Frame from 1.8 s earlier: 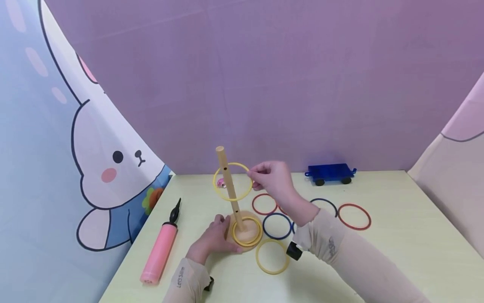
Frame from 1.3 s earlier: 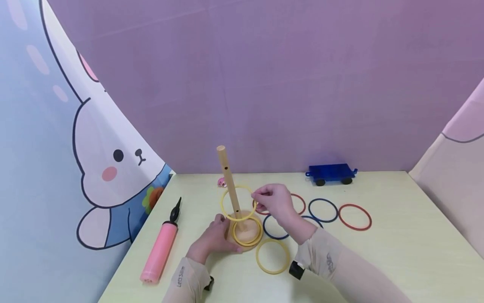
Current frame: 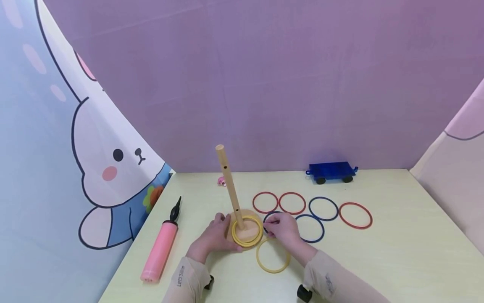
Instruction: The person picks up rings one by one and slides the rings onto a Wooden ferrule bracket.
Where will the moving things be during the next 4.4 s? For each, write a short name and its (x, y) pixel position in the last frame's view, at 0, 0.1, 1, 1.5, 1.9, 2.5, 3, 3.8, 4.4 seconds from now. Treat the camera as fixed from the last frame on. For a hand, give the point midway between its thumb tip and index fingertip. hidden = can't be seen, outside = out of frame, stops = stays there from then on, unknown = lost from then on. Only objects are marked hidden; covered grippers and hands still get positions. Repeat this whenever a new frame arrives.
yellow plastic ring: (273, 255) (273, 255) (273, 255) (275, 258) (277, 258) (279, 248) (277, 234) (268, 214) (257, 199)
right hand: (263, 226) (267, 229) (285, 250) (287, 252) (288, 252) (290, 243) (288, 227) (280, 203) (270, 189)

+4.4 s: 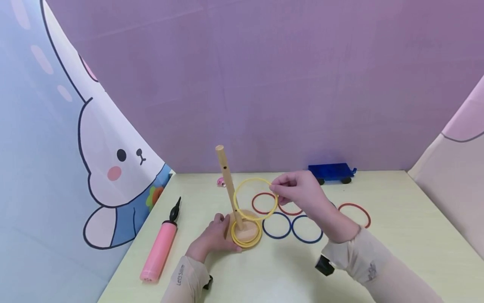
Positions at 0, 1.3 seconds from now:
yellow plastic ring: (256, 199) (231, 159)
right hand: (269, 188) (247, 151)

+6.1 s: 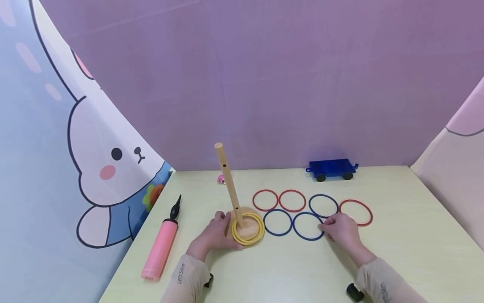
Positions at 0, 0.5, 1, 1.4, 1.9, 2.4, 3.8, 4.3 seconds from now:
blue plastic ring: (309, 226) (312, 234) (313, 237) (312, 237) (305, 239) (294, 231) (261, 193) (248, 182)
right hand: (320, 229) (325, 232) (325, 233) (324, 233) (318, 233) (307, 224) (275, 186) (263, 174)

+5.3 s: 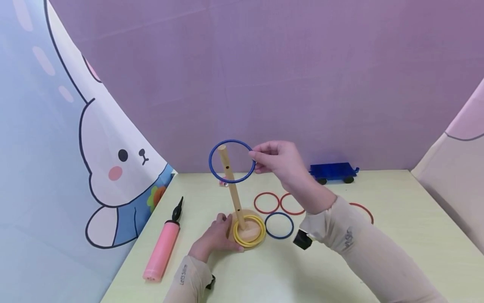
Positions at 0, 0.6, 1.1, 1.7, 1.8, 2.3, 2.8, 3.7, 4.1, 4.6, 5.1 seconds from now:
blue plastic ring: (232, 161) (237, 157) (241, 170) (245, 186) (246, 191) (249, 205) (249, 221) (252, 228) stops
right hand: (249, 154) (253, 151) (256, 163) (258, 180) (259, 184) (260, 200) (260, 216) (281, 220) (291, 222) (291, 224) (293, 227)

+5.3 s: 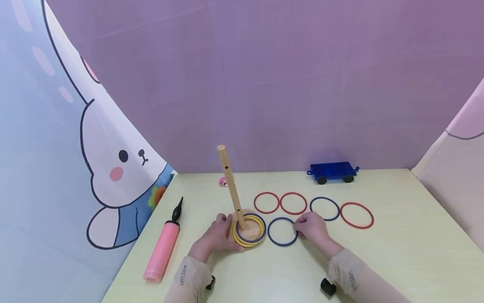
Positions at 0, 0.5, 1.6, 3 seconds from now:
blue plastic ring: (283, 231) (288, 233) (282, 221) (253, 198)
right hand: (294, 228) (300, 228) (294, 213) (267, 189)

